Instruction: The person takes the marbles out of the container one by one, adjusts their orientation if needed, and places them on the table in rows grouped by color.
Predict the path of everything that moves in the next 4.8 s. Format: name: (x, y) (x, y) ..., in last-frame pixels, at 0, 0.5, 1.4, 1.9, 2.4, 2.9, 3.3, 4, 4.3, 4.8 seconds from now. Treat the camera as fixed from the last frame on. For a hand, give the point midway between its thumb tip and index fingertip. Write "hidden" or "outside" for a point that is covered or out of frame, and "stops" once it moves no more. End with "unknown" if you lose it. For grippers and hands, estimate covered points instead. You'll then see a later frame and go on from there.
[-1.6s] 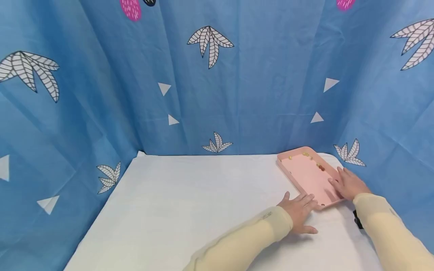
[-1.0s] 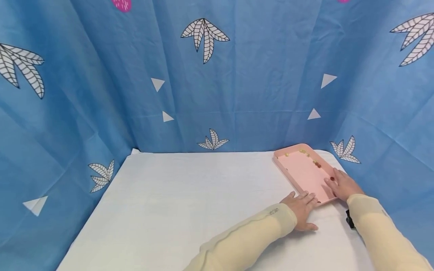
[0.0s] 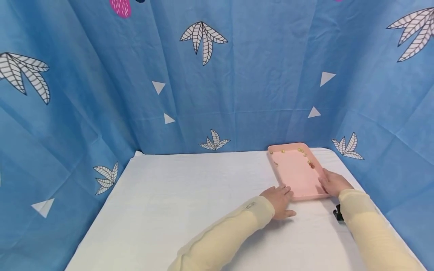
pink plastic tray: (298, 172) (288, 172) (268, 179) (265, 191) (264, 198) stops
dark red marble: hidden hidden (264, 206) (259, 220) (257, 229) stops
dark red marble: (320, 179) (310, 182) (288, 189) (285, 197) (286, 205) stops
dark red marble: (312, 166) (303, 168) (284, 174) (280, 180) (279, 187) (281, 190) stops
left hand: (293, 205) (277, 204) unknown
right hand: (320, 173) (310, 177) (289, 187) (289, 200) (288, 207) (282, 196) (283, 187) (278, 193) (280, 195) (281, 198)

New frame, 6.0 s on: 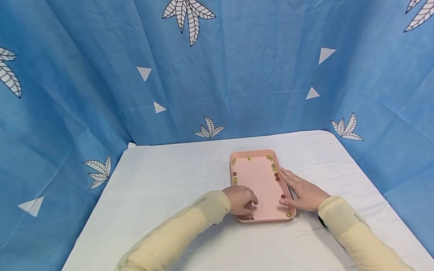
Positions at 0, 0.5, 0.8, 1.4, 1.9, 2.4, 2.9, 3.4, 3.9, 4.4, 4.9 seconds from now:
dark red marble: (252, 218) (252, 218) (252, 218) (254, 218) (254, 217) (245, 198) (199, 182) (166, 177) (153, 180) stops
left hand: (253, 210) (251, 216) (251, 219) (253, 220) (252, 219) (243, 200) (197, 184) (162, 178) (149, 182) stops

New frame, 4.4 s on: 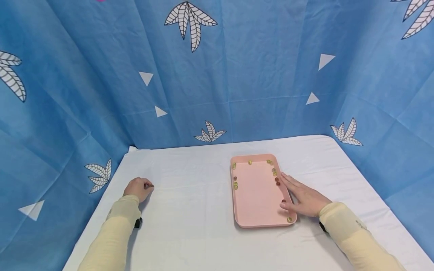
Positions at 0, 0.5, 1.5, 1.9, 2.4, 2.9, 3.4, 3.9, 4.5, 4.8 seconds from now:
left hand: (149, 188) (148, 188) (159, 179) (180, 180) (216, 188) (251, 205) (271, 202) (279, 202) stops

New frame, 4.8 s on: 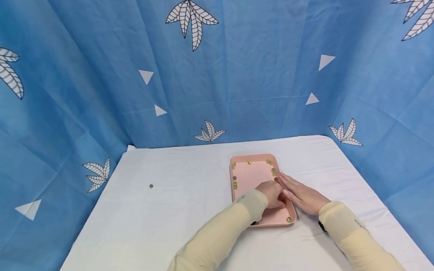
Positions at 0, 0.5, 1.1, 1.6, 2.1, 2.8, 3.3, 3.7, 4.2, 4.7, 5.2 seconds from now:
dark red marble: (283, 202) (282, 198) (273, 185) (249, 171) (212, 170) (183, 173) (165, 178) (165, 184) (166, 187) (166, 187) hidden
left hand: (280, 204) (283, 202) (271, 187) (247, 172) (210, 171) (179, 173) (160, 179) (160, 185) (162, 188) (163, 188) (162, 183)

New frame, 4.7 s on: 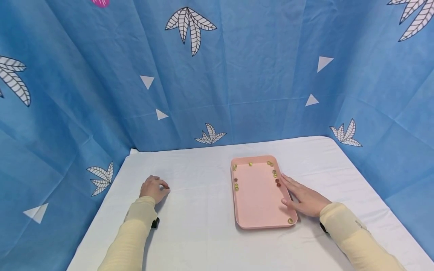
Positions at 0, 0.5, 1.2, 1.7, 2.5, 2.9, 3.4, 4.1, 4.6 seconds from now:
left hand: (165, 190) (164, 185) (184, 175) (212, 175) (252, 176) (264, 179) (272, 187) (277, 190) (278, 193)

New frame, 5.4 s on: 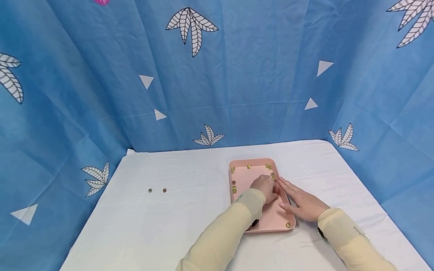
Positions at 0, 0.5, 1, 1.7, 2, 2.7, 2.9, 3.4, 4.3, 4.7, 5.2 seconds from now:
dark red marble: (277, 190) (276, 191) (277, 186) (253, 175) (232, 174) (200, 181) (191, 184) (179, 188) stops
left hand: (275, 197) (274, 193) (274, 188) (251, 177) (231, 175) (198, 183) (188, 185) (177, 190) (174, 191) stops

